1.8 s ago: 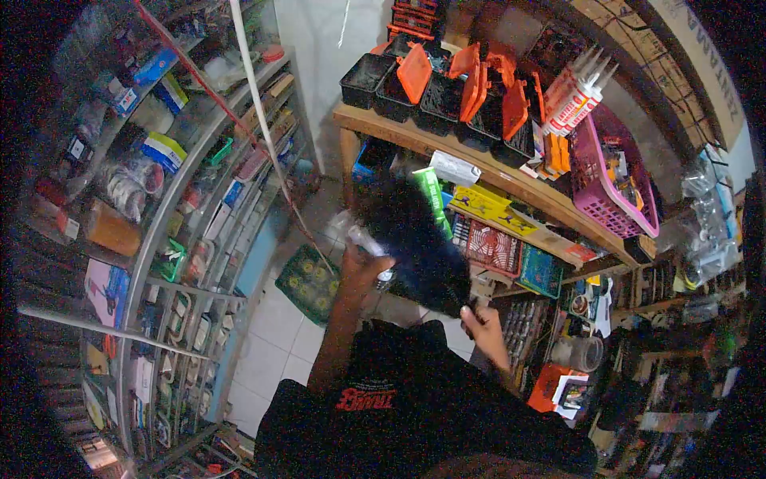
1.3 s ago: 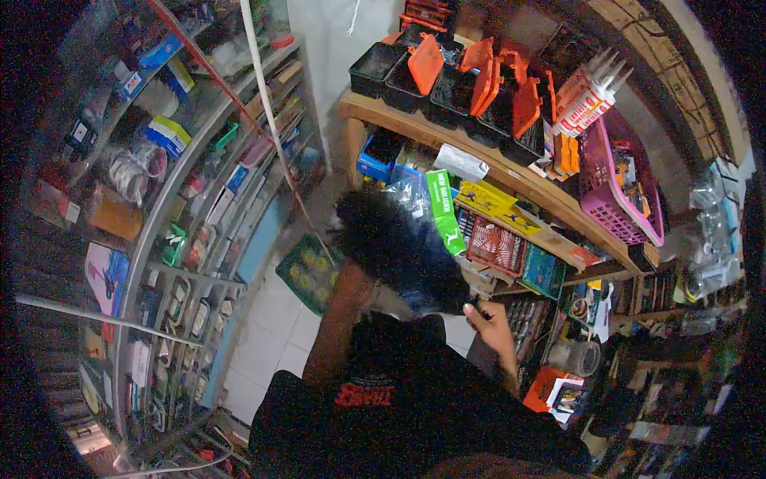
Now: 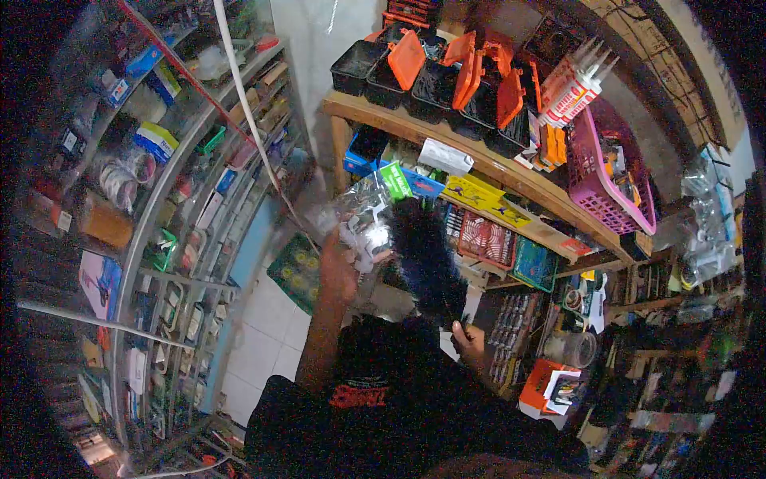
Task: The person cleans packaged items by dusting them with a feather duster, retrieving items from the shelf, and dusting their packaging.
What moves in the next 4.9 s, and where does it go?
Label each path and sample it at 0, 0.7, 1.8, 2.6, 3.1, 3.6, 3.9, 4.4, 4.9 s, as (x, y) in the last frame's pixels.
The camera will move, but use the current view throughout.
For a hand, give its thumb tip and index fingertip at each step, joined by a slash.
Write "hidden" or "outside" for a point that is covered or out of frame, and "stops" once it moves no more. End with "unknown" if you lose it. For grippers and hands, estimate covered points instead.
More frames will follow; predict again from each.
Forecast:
black feather duster with pink handle: (429, 263) (451, 205) (474, 217) (406, 244) (402, 247) (385, 263) (412, 239) (375, 275) (392, 264)
clear bag of white fittings with green header: (365, 218) (427, 292) (412, 273) (364, 257) (358, 253) (355, 245) (353, 239) (363, 222) hidden
left hand: (345, 234)/(352, 217) (402, 256)/(429, 265) (391, 272)/(390, 255) (378, 256)/(365, 232) (369, 255)/(358, 233) (358, 256)/(346, 230) (358, 251)/(339, 227) (357, 256)/(344, 232) (355, 246)/(354, 224)
right hand: (455, 323)/(460, 340) (478, 282)/(482, 271) (463, 292)/(466, 297) (464, 304)/(470, 323) (459, 303)/(466, 321) (456, 306)/(466, 325) (462, 299)/(470, 319) (446, 310)/(459, 330) (462, 308)/(477, 324)

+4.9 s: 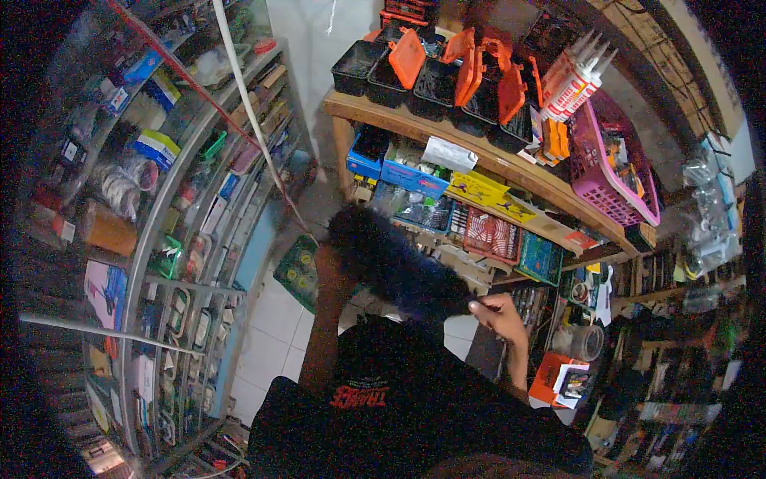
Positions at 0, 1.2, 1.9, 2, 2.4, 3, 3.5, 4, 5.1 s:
black feather duster with pink handle: (400, 263) (412, 241) (425, 198) (390, 199) (323, 246) (392, 246) (397, 242) (380, 249) (393, 253)
clear bag of white fittings with green header: hidden (369, 268) (407, 273) (406, 276) (394, 263) (342, 263) (345, 264) (349, 272) (341, 255)
left hand: (364, 246)/(362, 224) (348, 246)/(345, 233) (369, 250)/(391, 243) (376, 250)/(401, 245) (379, 249)/(408, 243) (353, 232)/(379, 224) (337, 234)/(358, 221) (342, 228)/(361, 214) (346, 229)/(371, 211)
right hand: (471, 305)/(486, 320) (475, 296)/(487, 316) (433, 282)/(437, 275) (425, 279)/(430, 271) (382, 299)/(393, 295) (435, 304)/(433, 304) (440, 307)/(441, 301) (435, 307)/(437, 301) (435, 316)/(447, 326)

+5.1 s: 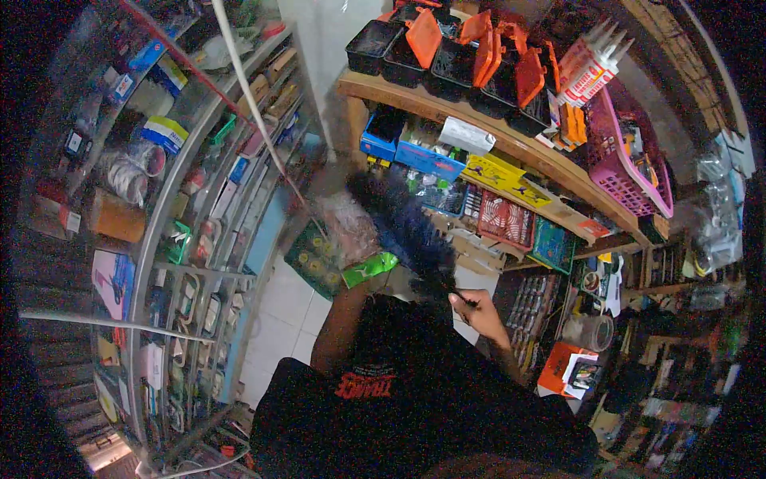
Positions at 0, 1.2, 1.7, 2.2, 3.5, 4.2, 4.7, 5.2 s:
black feather duster with pink handle: (409, 235) (413, 260) (425, 253) (559, 146) (541, 79) (550, 85) stops
clear bag of white fittings with green header: (357, 237) hidden hidden hidden (435, 248) (455, 246) (440, 233) (468, 251)
right hand: (451, 300)/(463, 311) (482, 295)/(489, 309) (490, 297)/(500, 312) (576, 254)/(572, 240) (553, 120)/(558, 106) (564, 133)/(568, 119) (533, 238)/(534, 233) (500, 262)/(490, 257)

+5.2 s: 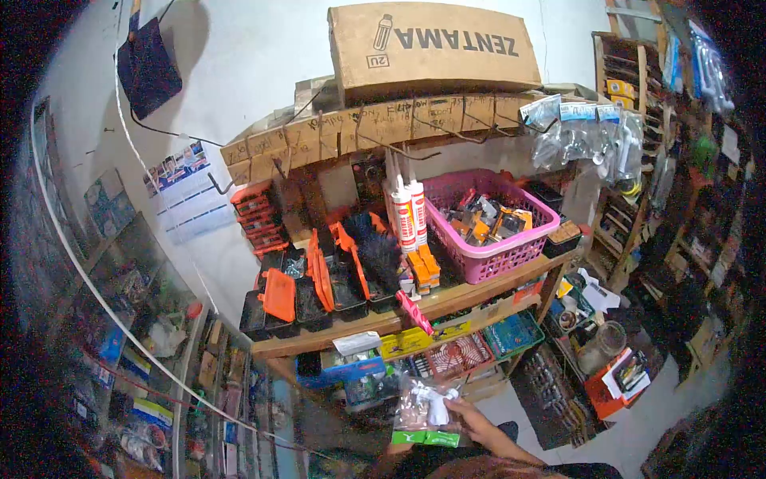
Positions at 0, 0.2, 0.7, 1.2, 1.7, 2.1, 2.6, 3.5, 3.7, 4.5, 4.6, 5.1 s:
clear bag of white fittings with green header: (426, 411) (433, 408) (436, 395) (401, 389) (351, 358) (352, 352) (338, 355) stops
left hand: (414, 395)/(424, 390) (412, 398)/(422, 394) (367, 392)/(370, 384) (356, 374)/(335, 361) (360, 383)/(343, 369) (354, 381)/(334, 363) (354, 384)/(333, 363) (358, 410)/(339, 396) outside outside outside outside
right hand: (448, 403)/(441, 405) (449, 400)/(442, 401) (452, 383)/(447, 384) (417, 377)/(411, 376) (360, 336)/(359, 334) (360, 333)/(362, 325) (349, 350)/(350, 338) (427, 407)/(422, 404) (418, 401)/(414, 399) (376, 358)/(373, 359) (376, 358)/(372, 359) (392, 368)/(388, 369)

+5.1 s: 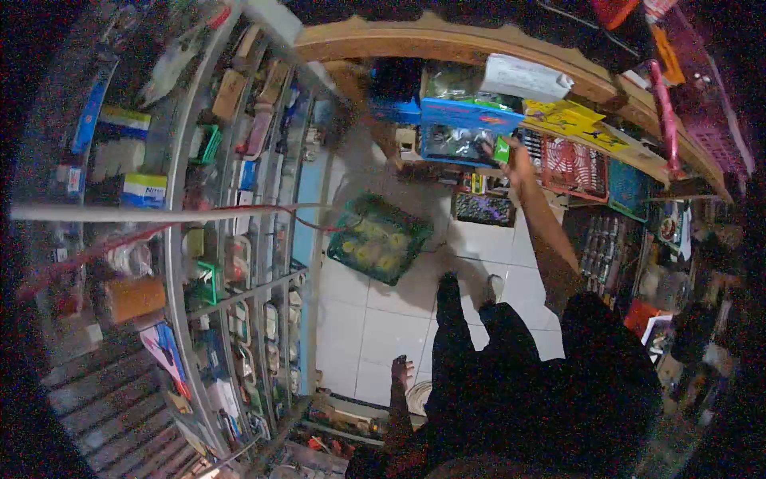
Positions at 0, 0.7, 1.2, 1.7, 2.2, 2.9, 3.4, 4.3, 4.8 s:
black feather duster with pink handle: (656, 78) (656, 78) (656, 78) outside (586, 196) (577, 304) (596, 293) (601, 260) (615, 247)
clear bag of white fittings with green header: (481, 146) (506, 318) (495, 356) (492, 369) (526, 371) (602, 386) (600, 406) (575, 411) (576, 399)
left hand: (404, 357)/(408, 356) (464, 317)/(492, 306) (464, 368)/(479, 353) (457, 386)/(474, 366) (492, 385)/(513, 364) (576, 413)/(593, 384) (576, 431)/(588, 405) (571, 419)/(578, 389) (545, 398)/(557, 375)
right hand: (505, 137)/(498, 135) (537, 316)/(523, 304) (695, 200)/(658, 184) (719, 194)/(702, 175) (608, 359)/(610, 354) (597, 416)/(592, 414) (614, 409)/(610, 406) (598, 402)/(601, 399) (606, 400)/(607, 398)

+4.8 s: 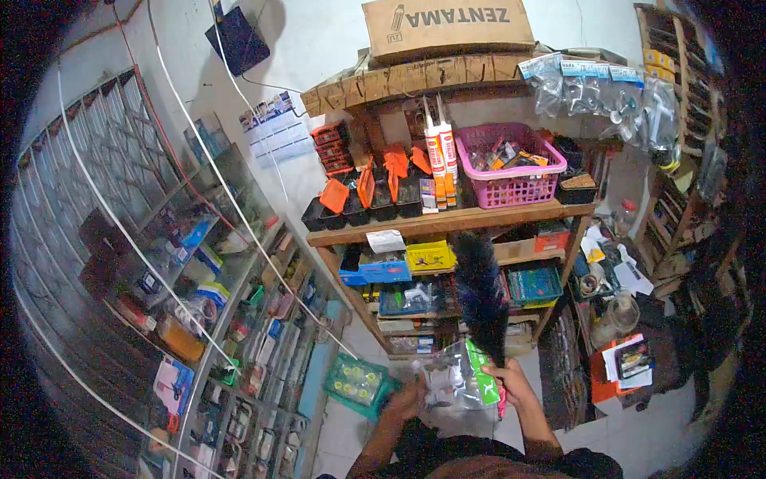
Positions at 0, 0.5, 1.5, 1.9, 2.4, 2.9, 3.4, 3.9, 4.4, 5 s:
black feather duster with pink handle: (482, 302) (470, 324) (436, 366) (475, 331) (464, 357) (480, 367) (492, 336) (503, 329) (485, 336) (490, 342)
clear bag of white fittings with green header: (458, 378) (457, 384) (405, 291) (402, 297) (423, 287) (451, 288) (441, 281) (420, 291) (416, 295) (418, 307)
left hand: (423, 375)/(439, 370) (422, 371)/(436, 368) (362, 303)/(385, 297) (363, 298)/(386, 291) (374, 296)/(397, 289) (401, 293)/(424, 288) (398, 284)/(419, 276) (384, 287)/(405, 280) (408, 316)/(408, 298) (411, 333)/(409, 314)
right hand: (485, 369)/(490, 370) (482, 386)/(486, 377) (500, 389)/(500, 386) (511, 389)/(511, 389) (518, 394)/(521, 403) (536, 396)/(543, 408) (534, 388)/(537, 394) (531, 388)/(537, 399) (526, 387)/(536, 401) (524, 394)/(531, 408)

